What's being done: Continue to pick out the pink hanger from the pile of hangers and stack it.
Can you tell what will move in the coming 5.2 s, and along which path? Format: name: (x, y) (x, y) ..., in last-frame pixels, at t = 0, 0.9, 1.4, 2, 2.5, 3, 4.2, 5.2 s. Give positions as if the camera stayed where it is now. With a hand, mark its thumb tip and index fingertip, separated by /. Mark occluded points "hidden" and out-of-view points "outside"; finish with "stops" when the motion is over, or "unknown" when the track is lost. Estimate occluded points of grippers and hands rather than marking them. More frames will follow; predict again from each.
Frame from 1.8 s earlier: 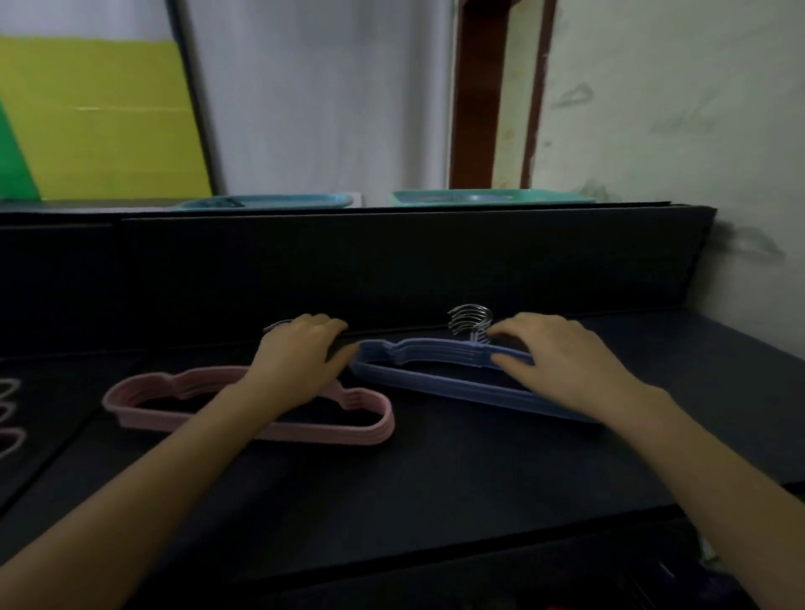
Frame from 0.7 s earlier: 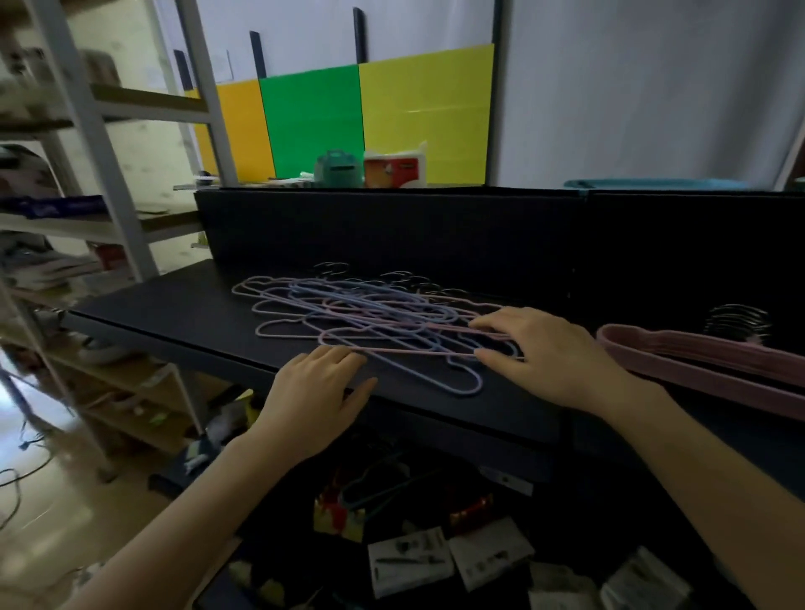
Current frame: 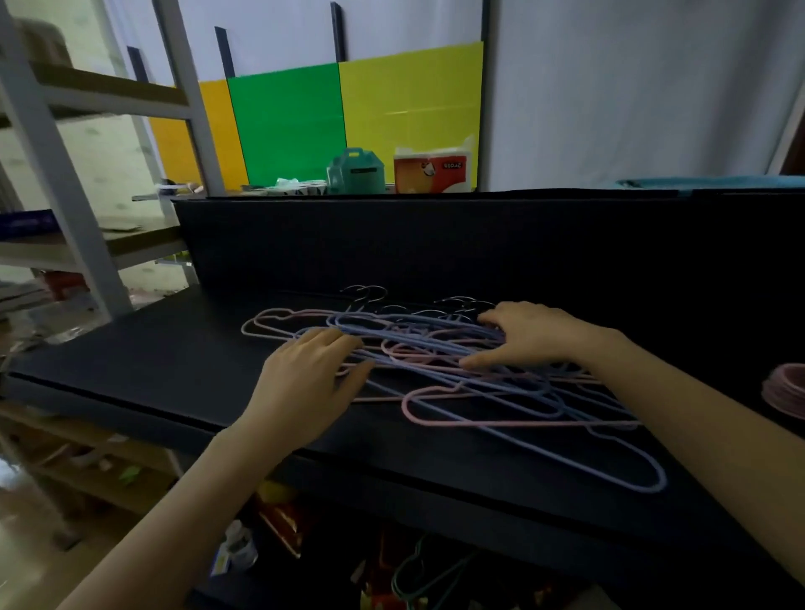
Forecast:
blue hanger: (434, 335) (433, 282) (512, 285) (589, 312) outside hidden outside outside
blue hanger: hidden (411, 329) (434, 335) (455, 313) outside outside outside outside
left hand: (375, 362)/(361, 350) (354, 301)/(357, 268) (394, 342)/(407, 307) (411, 329)/(434, 269) (725, 421)/(714, 315) outside outside outside
right hand: (455, 360)/(475, 313) (475, 317)/(513, 286) (509, 335)/(621, 299) (575, 386)/(732, 320) outside unknown

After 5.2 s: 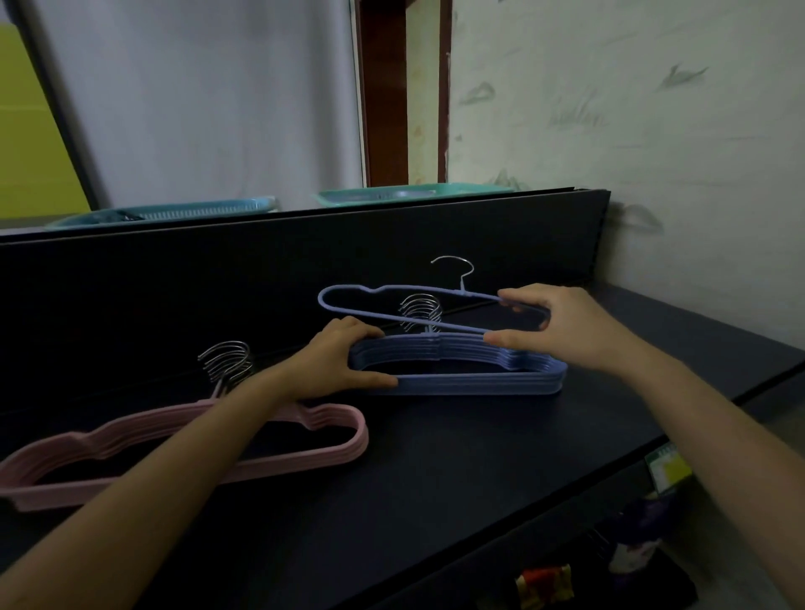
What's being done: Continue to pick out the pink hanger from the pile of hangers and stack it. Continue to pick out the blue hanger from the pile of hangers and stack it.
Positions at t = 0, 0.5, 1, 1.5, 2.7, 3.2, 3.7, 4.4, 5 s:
blue hanger: (440, 309) (420, 351) (429, 353) (433, 353) (364, 378) stops
left hand: (401, 383)/(393, 334) (321, 354)/(320, 342) (320, 348)/(318, 349) (318, 347)/(315, 347) outside unknown
right hand: (485, 337)/(490, 289) (442, 374)/(452, 312) (522, 357)/(524, 341) (537, 348)/(536, 350) outside unknown

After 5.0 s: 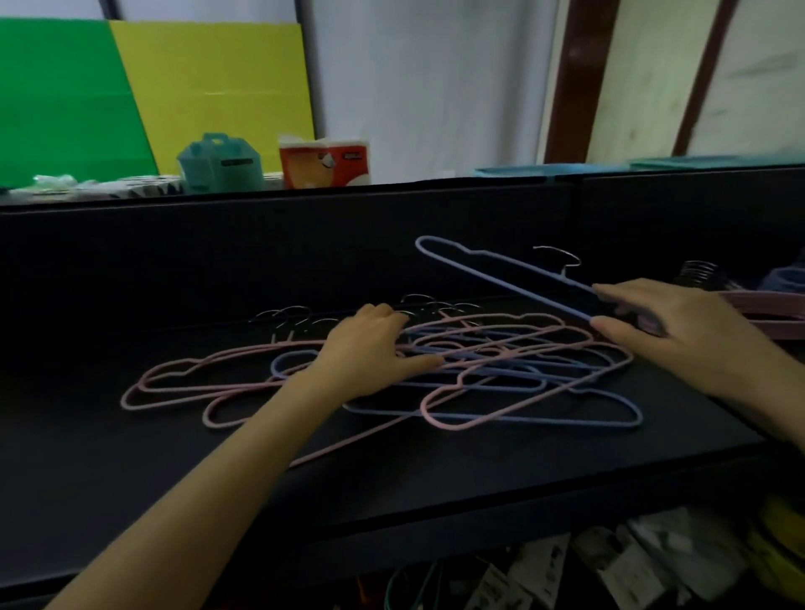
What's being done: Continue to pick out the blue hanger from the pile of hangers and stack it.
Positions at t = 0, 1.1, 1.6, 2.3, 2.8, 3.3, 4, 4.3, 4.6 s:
blue hanger: (535, 283) outside outside outside outside outside outside outside outside
pink hanger: (459, 335) (626, 309) (766, 315) (772, 306) (762, 309) (741, 309) stops
left hand: (443, 353)/(408, 318) (639, 333)/(586, 283) (799, 336)/(738, 287) outside/(729, 285) (795, 317)/(736, 281) outside/(760, 269) (796, 268)/(774, 263) (779, 270)/(761, 268) (772, 271)/(762, 271)
right hand: (594, 318)/(583, 284) outside outside outside outside outside outside outside outside

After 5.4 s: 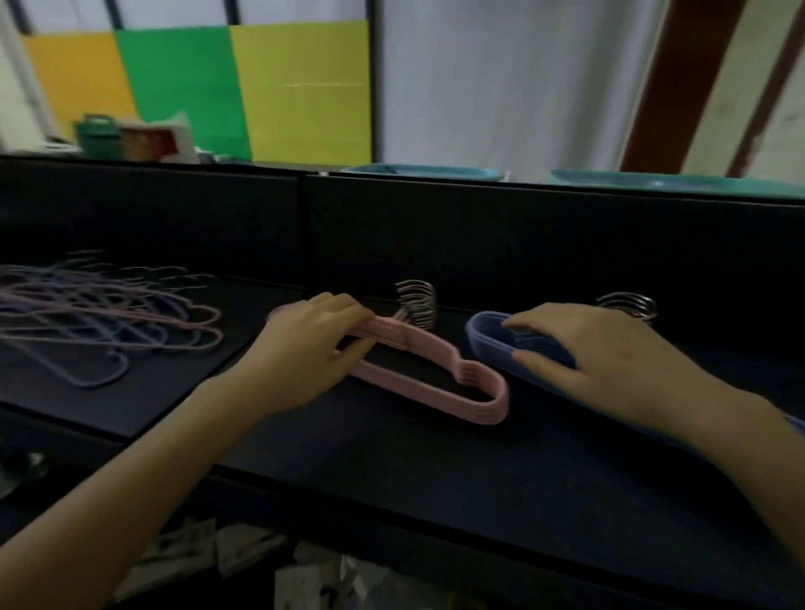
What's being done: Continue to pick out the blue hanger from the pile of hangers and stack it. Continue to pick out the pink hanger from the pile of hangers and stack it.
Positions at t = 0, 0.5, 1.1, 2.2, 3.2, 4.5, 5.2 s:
pink hanger: (119, 302) (119, 302) (119, 302) (137, 294) (58, 268) (333, 354) (380, 345)
pink hanger: (107, 330) (107, 330) (107, 330) (107, 330) (107, 317) (474, 338) (430, 292)
left hand: (378, 335)/(380, 311) (94, 384)/(124, 356) outside (60, 299)/(100, 272) outside/(33, 236) (242, 375)/(295, 306) (292, 359)/(345, 305)
right hand: (505, 352)/(489, 309) (219, 368)/(219, 319) (29, 351)/(59, 319) (96, 322)/(193, 282) (43, 351)/(157, 309) (460, 401)/(604, 375) (430, 343)/(543, 296)

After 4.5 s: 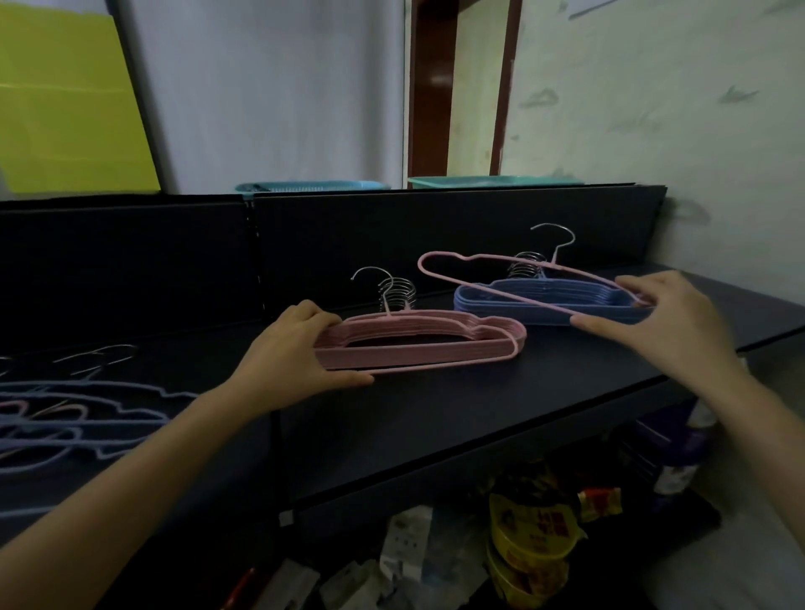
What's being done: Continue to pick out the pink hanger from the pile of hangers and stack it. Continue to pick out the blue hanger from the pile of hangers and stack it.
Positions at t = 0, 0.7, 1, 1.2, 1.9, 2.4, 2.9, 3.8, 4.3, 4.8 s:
pink hanger: (409, 343) (427, 331) (426, 333) (423, 332) hidden hidden hidden hidden hidden hidden
pink hanger: (538, 284) (485, 267) (463, 273) (443, 284) (413, 323) stops
left hand: (379, 379)/(352, 317) (402, 352)/(376, 307) (399, 350)/(375, 309) (396, 349)/(378, 316) (333, 320)/(331, 316) (314, 322)/(311, 319) (309, 325)/(306, 328) (290, 340)/(287, 316) outside/(8, 448) outside
right hand: (571, 315)/(609, 280) (528, 292)/(551, 251) (511, 297)/(526, 252) (497, 306)/(509, 261) (450, 336)/(463, 285) (470, 323)/(468, 306) (499, 317)/(505, 318) (439, 324)/(427, 296) (227, 416)/(216, 374) outside

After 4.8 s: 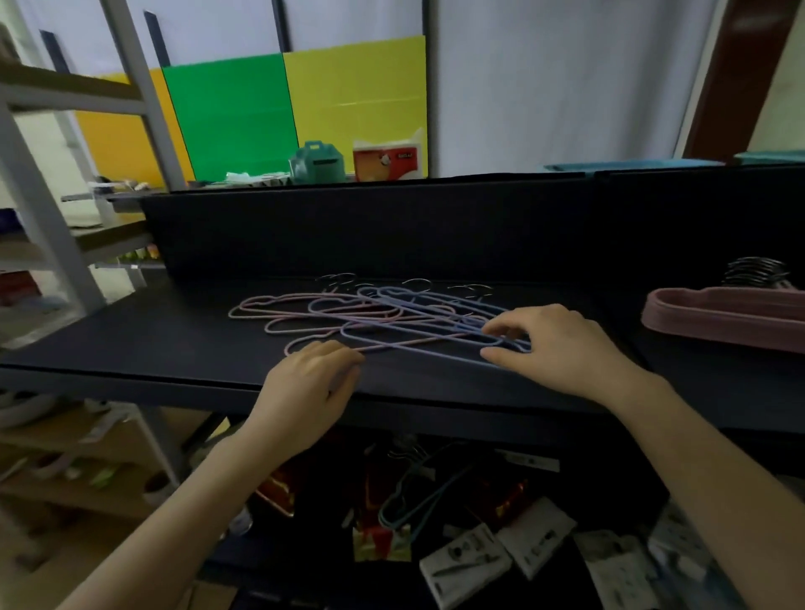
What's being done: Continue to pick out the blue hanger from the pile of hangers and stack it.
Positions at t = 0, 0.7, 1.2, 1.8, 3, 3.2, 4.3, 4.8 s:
blue hanger: (453, 313) (483, 317) (515, 262) (524, 277) outside outside outside outside
blue hanger: hidden (453, 319) (453, 319) (455, 314) (749, 337) outside outside outside
left hand: (357, 366)/(365, 354) (382, 299)/(389, 287) (394, 315)/(410, 282) (420, 316)/(429, 282) (690, 351)/(670, 290) outside/(778, 297) outside outside
right hand: (476, 345)/(475, 321) (473, 324)/(495, 304) (518, 281)/(551, 245) (513, 309)/(570, 264) outside outside outside outside

